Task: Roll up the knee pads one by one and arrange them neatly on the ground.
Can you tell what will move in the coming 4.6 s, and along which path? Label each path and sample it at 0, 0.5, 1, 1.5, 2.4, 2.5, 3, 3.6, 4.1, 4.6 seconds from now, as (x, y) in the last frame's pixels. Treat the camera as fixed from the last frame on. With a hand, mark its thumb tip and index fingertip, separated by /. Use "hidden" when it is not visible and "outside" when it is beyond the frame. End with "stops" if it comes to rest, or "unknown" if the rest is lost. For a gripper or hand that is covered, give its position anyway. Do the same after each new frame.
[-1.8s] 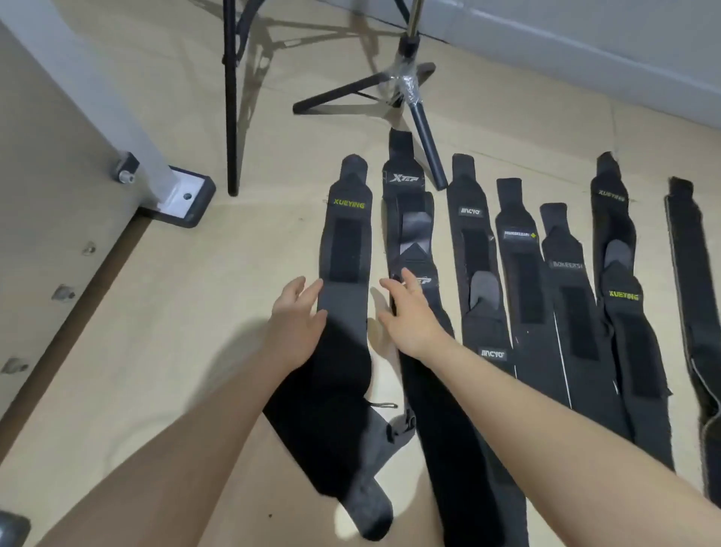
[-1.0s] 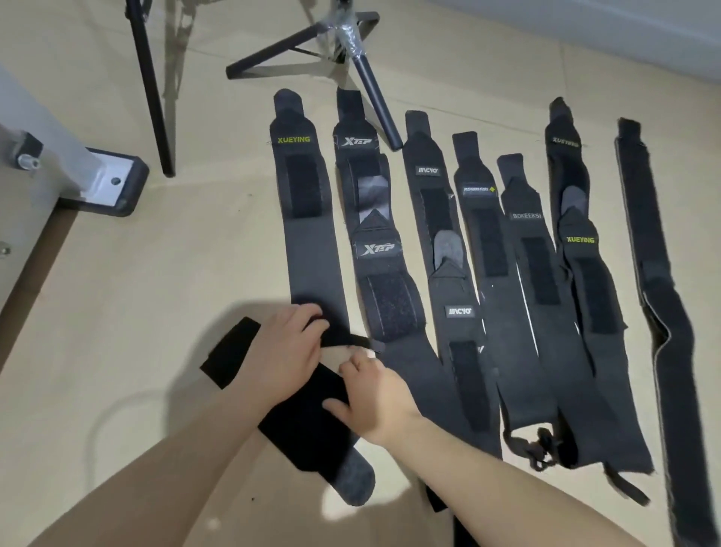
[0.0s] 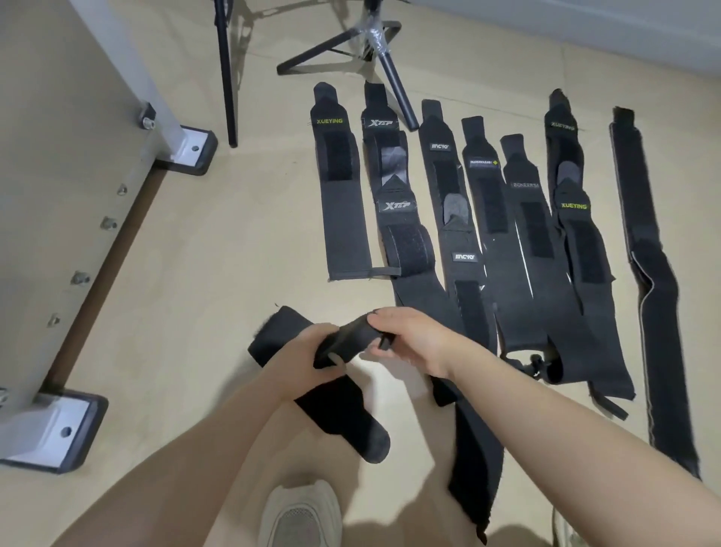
black XUEYING knee wrap: (332, 363) (319, 354) (321, 335) (341, 346) (364, 298) (361, 291) (351, 269) (352, 265) (355, 275) (363, 269)
left hand: (352, 366)/(345, 331) (297, 332)/(293, 303) (308, 397)/(329, 372) (333, 314)/(338, 296) (349, 260)/(355, 255) (325, 239)/(334, 240) (329, 208)/(331, 168) (342, 211)/(329, 159) (342, 208)/(337, 167) (372, 230)/(377, 188)
right hand: (366, 319)/(362, 331) (365, 411)/(352, 402) (379, 402)/(364, 403) (376, 277)/(349, 286) (356, 217)/(352, 217) (358, 206)/(352, 206) (348, 180)/(345, 182) (345, 176)/(359, 175) (351, 197)/(340, 170) (469, 280)/(453, 255)

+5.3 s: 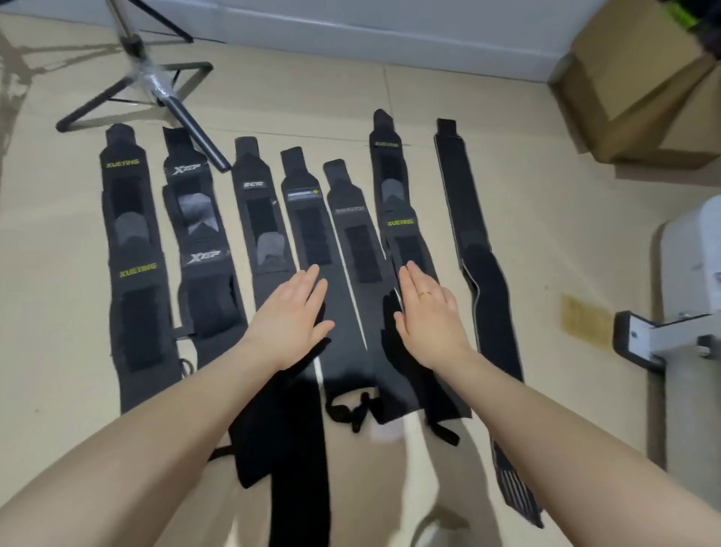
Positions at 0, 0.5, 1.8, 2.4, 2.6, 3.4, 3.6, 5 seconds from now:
black BOKEERSI knee wrap: (370, 282) (367, 285) (379, 392) (349, 371) (350, 375) (347, 373) (345, 372) (360, 396)
left hand: (334, 315)/(325, 270) (345, 349)/(340, 303) (354, 330)/(362, 321) (339, 337)/(338, 302) (328, 334)/(324, 297) (311, 332)/(320, 290) (311, 333)/(319, 289) (357, 445)/(360, 429)
right hand: (397, 306)/(404, 262) (366, 297)/(371, 280) (377, 309)/(368, 339) (329, 262)/(327, 261) (331, 267)/(331, 268) (342, 277)/(329, 258) (336, 285)/(323, 251) (369, 409)/(359, 404)

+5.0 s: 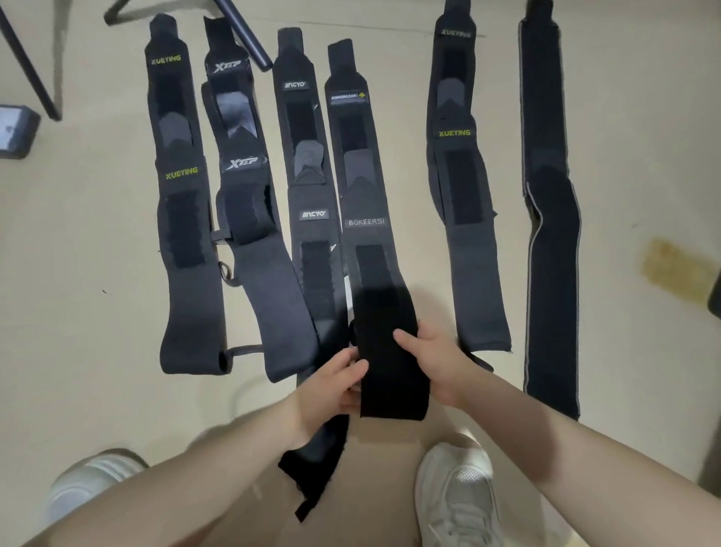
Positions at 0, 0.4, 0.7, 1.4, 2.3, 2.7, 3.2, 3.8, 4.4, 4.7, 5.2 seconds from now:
black XUEYING knee wrap: (171, 106) (171, 106) (171, 106) (171, 106) (171, 106) (171, 106) (171, 169) (166, 164) (151, 157) (148, 147) (121, 144)
black XUEYING knee wrap: (188, 246) (188, 246) (188, 246) (188, 246) (192, 248) (206, 251) (201, 306) (197, 303) (207, 300) (199, 312) (188, 293)
black BOKEERSI knee wrap: (385, 316) (374, 335) (374, 329) (375, 313) (388, 289) stops
left hand: (375, 360)/(382, 346) (370, 428)/(360, 421) (362, 359)/(377, 317) (356, 297)/(374, 283) (163, 258)/(170, 225) (174, 253)/(188, 223) (156, 267)/(172, 246) (160, 225)/(168, 212) (140, 201)/(126, 175) (193, 239)/(194, 209) (156, 332)/(173, 335)
right hand: (392, 329)/(384, 324) (407, 340)/(407, 313) (399, 329)/(371, 298) (384, 275)/(369, 269) (192, 243)/(199, 218) (187, 235)/(197, 222) (205, 257)/(211, 250) (186, 242)/(172, 239) (174, 232)/(163, 205) (204, 280)/(199, 267) (173, 321)/(177, 337)

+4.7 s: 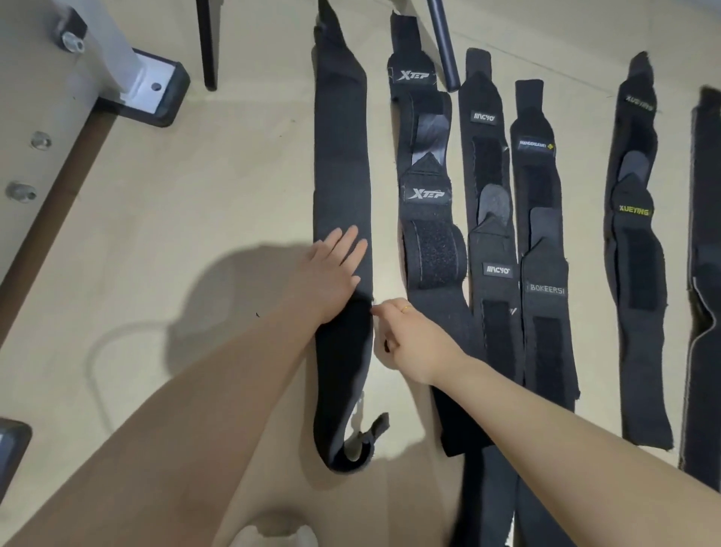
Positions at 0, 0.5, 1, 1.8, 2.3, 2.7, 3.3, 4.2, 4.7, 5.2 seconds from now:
black XUEYING knee wrap: (341, 158) (347, 159) (349, 159) (350, 164) (350, 164) (350, 164) (350, 164) (348, 179) (349, 183) (348, 206)
black XUEYING knee wrap: (342, 350) (350, 335) (359, 333) (361, 339) (360, 340) (358, 343) (360, 343) (361, 340) (368, 344) (370, 356)
left hand: (356, 268)/(358, 232) (347, 389)/(340, 384) (347, 394)/(352, 372) (349, 397)/(348, 399) (339, 446)/(348, 428) (351, 420)/(345, 421) (340, 417)/(347, 407) (328, 435)/(348, 404) (331, 391)/(339, 395) (358, 390)/(368, 369)
right hand: (391, 329)/(371, 307) (362, 376)/(355, 392) (386, 394)/(375, 379) (399, 443)/(392, 428) (415, 432)/(401, 425) (388, 400)/(373, 390) (399, 419)/(396, 415) (401, 412)/(392, 401) (393, 366)/(390, 360) (379, 388)/(383, 369)

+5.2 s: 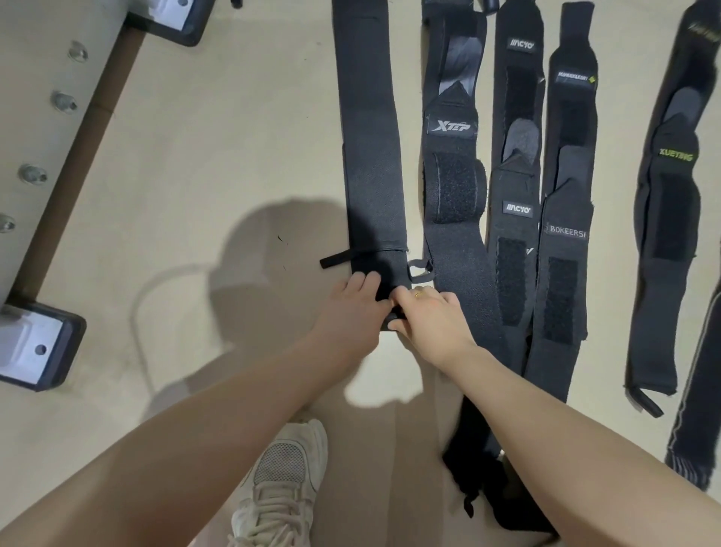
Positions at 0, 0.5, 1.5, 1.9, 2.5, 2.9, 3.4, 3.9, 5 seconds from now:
black XUEYING knee wrap: (370, 126) (373, 127) (371, 138) (372, 147) (383, 177) (383, 175) (372, 185) (379, 184) (473, 127)
black XUEYING knee wrap: (383, 284) (380, 283) (382, 291) (383, 285) (379, 316) (382, 311) (379, 322) (382, 311) (545, 82)
left hand: (370, 313)/(380, 297) (365, 320)/(367, 314) (364, 306)/(363, 300) (372, 304)/(357, 303) (366, 324)/(362, 319) (374, 319)/(361, 320) (366, 336)/(363, 315) (374, 314)/(371, 288) (544, 65)/outside
right hand: (390, 312)/(395, 297) (402, 317)/(404, 325) (400, 291)/(397, 287) (395, 313)/(410, 313) (386, 317)/(388, 309) (391, 349)/(401, 323) (393, 326)/(382, 306) (393, 310)/(392, 293) (593, 69)/(581, 29)

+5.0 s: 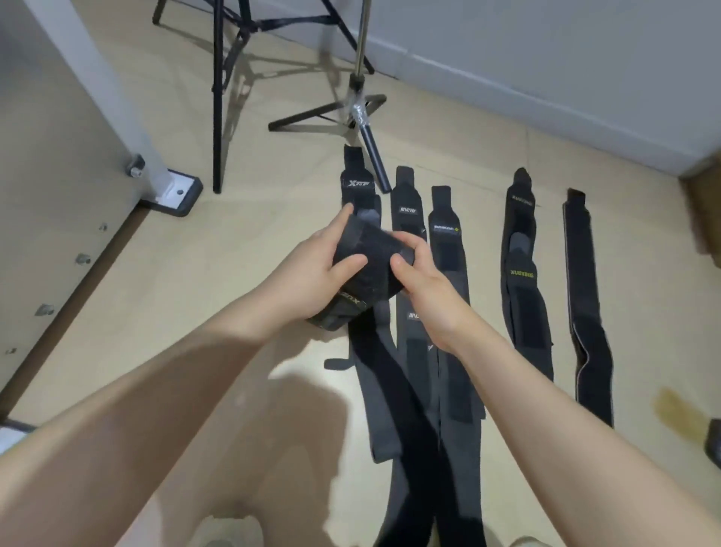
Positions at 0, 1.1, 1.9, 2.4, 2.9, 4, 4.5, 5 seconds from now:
black XUEYING knee wrap: (360, 268) (513, 255) (496, 240) (491, 236) (538, 242) (499, 256) (512, 272) (447, 253)
black XUEYING knee wrap: (370, 257) (520, 211) (482, 274) (468, 277) (501, 291) (482, 301) (506, 315) (462, 284)
left hand: (363, 252)/(350, 197) (520, 221)/(510, 163) (492, 221)/(456, 163) (484, 199)/(447, 161) (474, 290)/(474, 279) (505, 222)/(441, 166) (522, 288)/(508, 216) (457, 245)/(433, 215)
right hand: (386, 253)/(385, 233) (552, 196)/(529, 197) (538, 194)/(513, 221) (525, 216)/(548, 204) (577, 214)/(562, 213) (525, 234)/(541, 211) (506, 258)/(536, 217) (504, 260)/(497, 267)

